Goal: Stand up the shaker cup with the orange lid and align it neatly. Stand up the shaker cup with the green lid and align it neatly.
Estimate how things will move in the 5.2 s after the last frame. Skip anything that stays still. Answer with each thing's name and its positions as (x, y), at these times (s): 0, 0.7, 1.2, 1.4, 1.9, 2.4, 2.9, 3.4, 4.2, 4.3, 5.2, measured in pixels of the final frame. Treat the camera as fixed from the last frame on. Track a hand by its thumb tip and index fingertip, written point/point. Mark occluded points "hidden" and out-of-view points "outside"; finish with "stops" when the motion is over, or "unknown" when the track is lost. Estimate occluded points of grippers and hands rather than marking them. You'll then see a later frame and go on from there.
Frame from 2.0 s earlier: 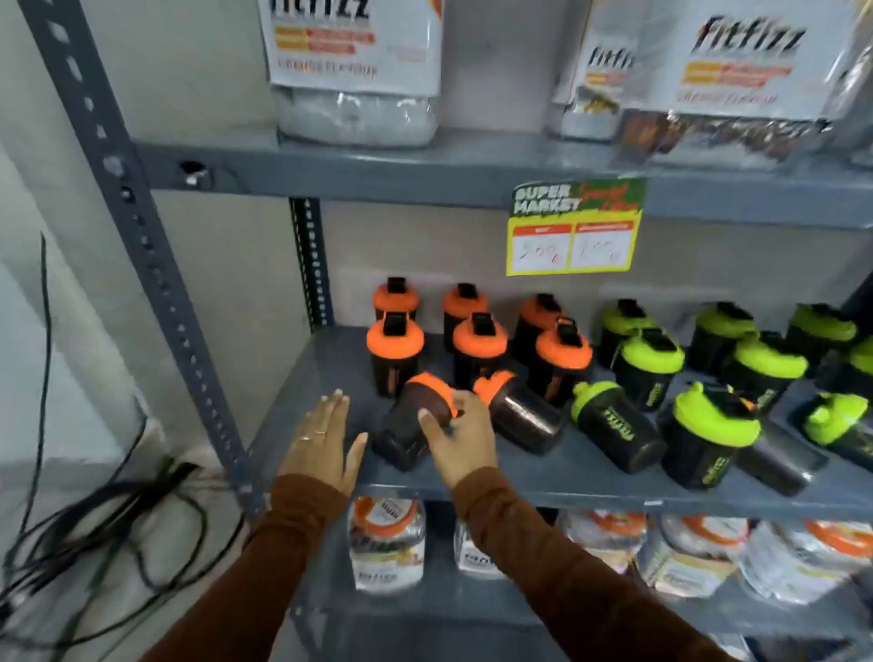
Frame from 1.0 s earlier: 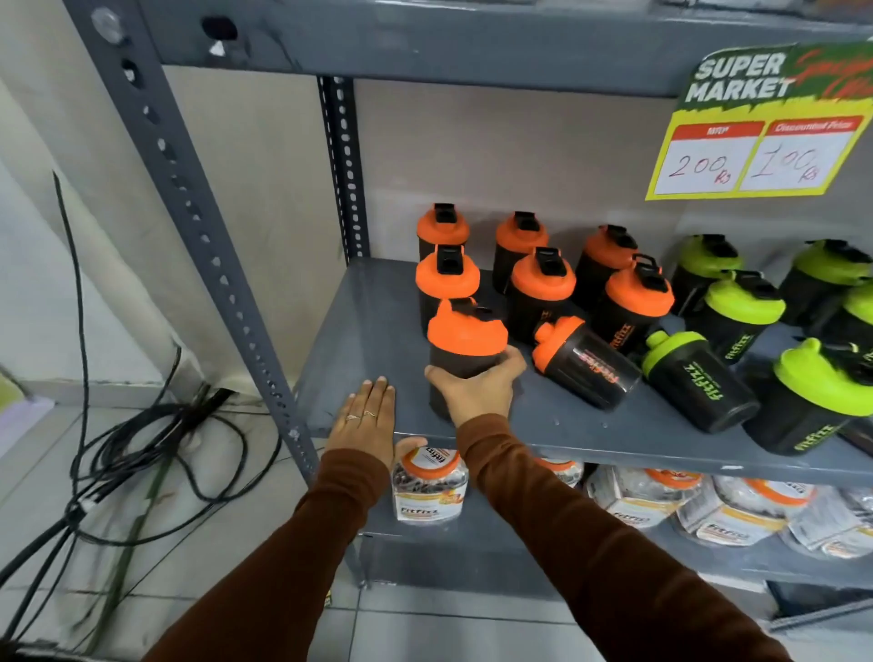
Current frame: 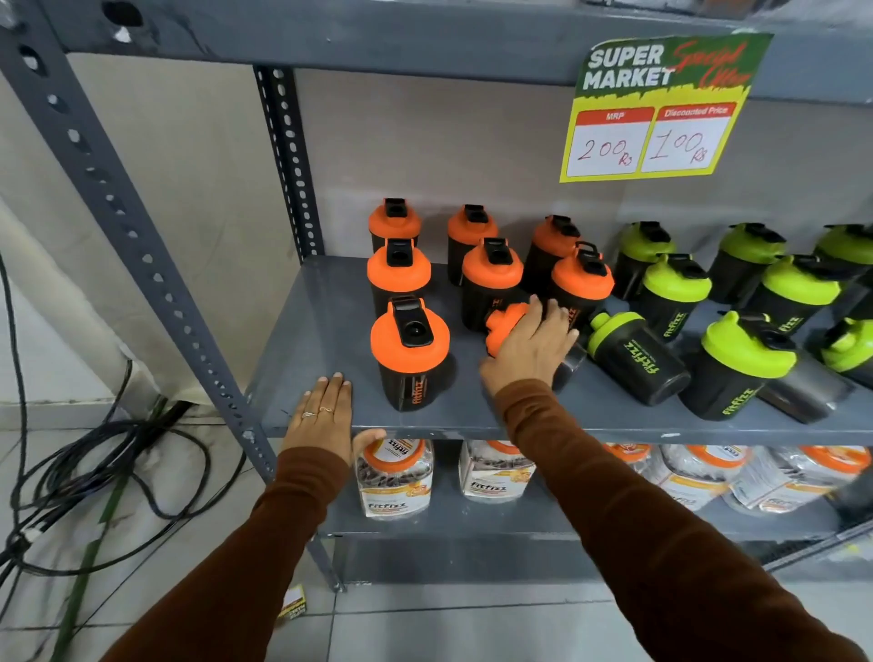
black shaker cup with orange lid: (532, 343) (519, 346) (494, 354) stops
black shaker cup with green lid: (637, 356) (637, 356) (637, 356) (632, 346) (630, 340) (767, 262) outside (868, 348) stops
black shaker cup with orange lid: (805, 386) (805, 386) (805, 386) (805, 386) (805, 386) (805, 386) (805, 386) (805, 386) (850, 276) (869, 255) (612, 347)
left hand: (381, 424)/(344, 374) (379, 422)/(343, 374) (454, 465)/(437, 444) (550, 465)/(532, 430) (593, 441)/(546, 436) (649, 439)/(573, 385) (647, 428)/(610, 381) (644, 429)/(605, 384) (641, 427)/(607, 381) (643, 427)/(607, 380) (579, 442)/(548, 423)
right hand: (491, 357)/(539, 300) (485, 370)/(542, 338) (548, 398)/(585, 348) (601, 374)/(634, 325) (611, 370)/(654, 307) (726, 294)/(826, 241) (854, 321)/outside (859, 342)/outside (822, 314)/outside (834, 299)/outside (598, 387)/(625, 330)

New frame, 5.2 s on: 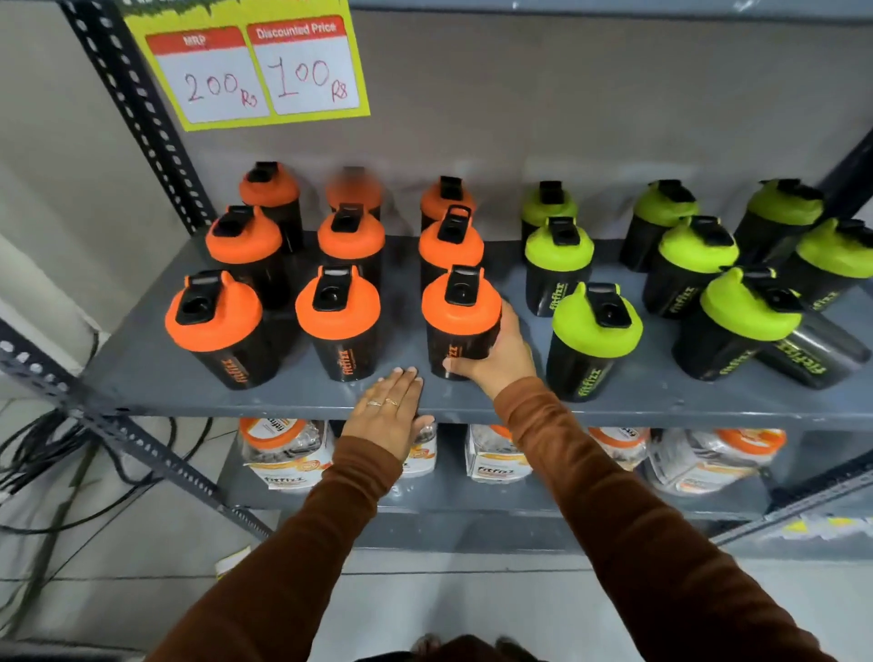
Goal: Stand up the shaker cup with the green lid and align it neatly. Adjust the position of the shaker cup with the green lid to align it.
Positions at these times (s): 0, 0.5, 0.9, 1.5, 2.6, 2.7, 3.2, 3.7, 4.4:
black shaker cup with green lid: (734, 325) (734, 325) (734, 325) (734, 325) (740, 335) (741, 336) (744, 338) stops
black shaker cup with green lid: (812, 347) (812, 347) (788, 326) (864, 324) outside outside outside outside outside
left hand: (425, 422)/(408, 401) (590, 448)/(597, 418) (679, 429)/(631, 401) (744, 406)/(655, 373) (747, 389)/(698, 348) (747, 391)/(700, 349) (750, 393)/(705, 353) (755, 391)/(709, 350) (751, 400)/(704, 352)
right hand: (441, 365)/(485, 303) (706, 407)/(706, 391) (792, 358)/(823, 299) (829, 356)/outside (841, 386)/outside (843, 387)/outside (848, 390)/outside stops

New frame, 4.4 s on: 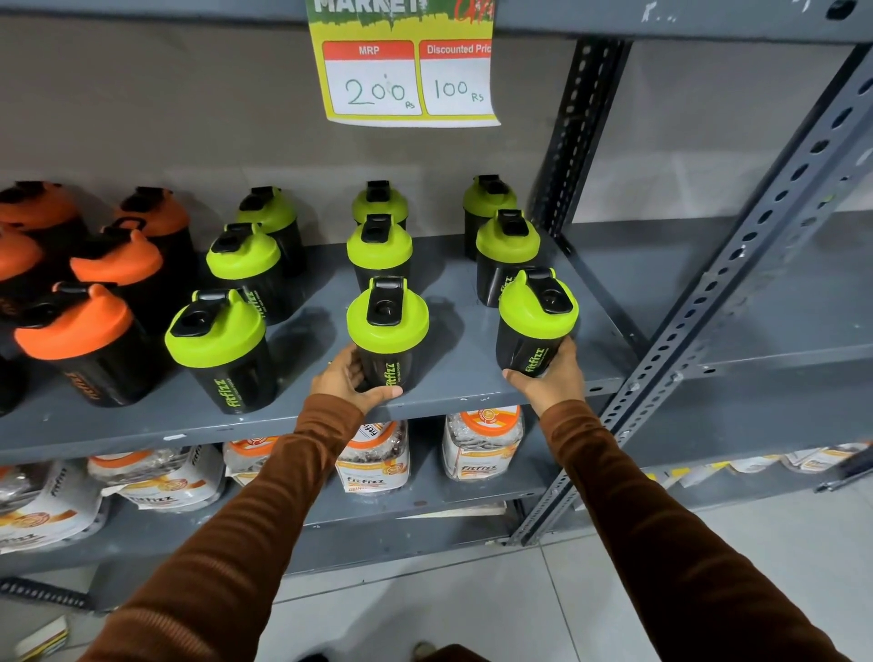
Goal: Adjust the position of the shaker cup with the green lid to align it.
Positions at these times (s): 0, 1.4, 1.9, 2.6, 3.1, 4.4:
left hand: (404, 389)/(376, 346) (271, 394)/(205, 358) (271, 397)/(216, 362) (270, 398)/(218, 362) (272, 399)/(221, 364) (86, 412)/(69, 406)
right hand: (504, 373)/(545, 334) (372, 387)/(419, 332) (369, 389)/(417, 338) (368, 390)/(413, 340) (368, 390)/(414, 341) (151, 442)/(150, 401)

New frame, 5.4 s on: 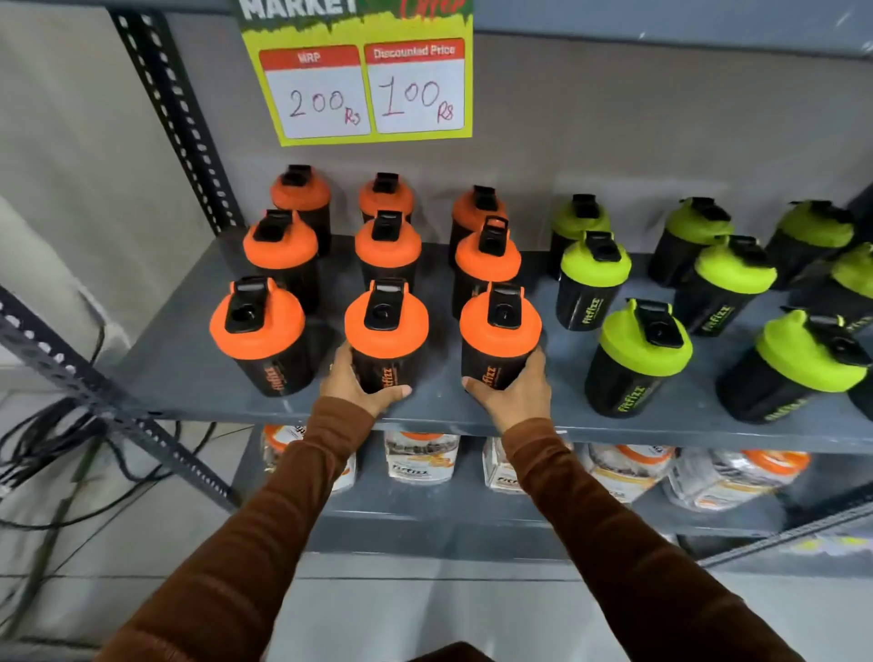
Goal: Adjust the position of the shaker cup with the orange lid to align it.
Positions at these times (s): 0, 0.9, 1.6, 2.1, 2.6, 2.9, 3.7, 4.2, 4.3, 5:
left hand: (409, 391)/(367, 343) (401, 408)/(363, 351) (400, 411)/(365, 350) (390, 386)/(369, 348) (388, 388)/(368, 351) (351, 389)/(337, 364) (289, 395)/(266, 358) (276, 401)/(263, 364) (274, 403)/(262, 363) (267, 390)/(260, 356)
right hand: (465, 378)/(520, 343) (466, 410)/(514, 363) (465, 418)/(512, 360) (476, 415)/(513, 365) (477, 416)/(515, 368) (448, 429)/(493, 396) (358, 398)/(412, 358) stops

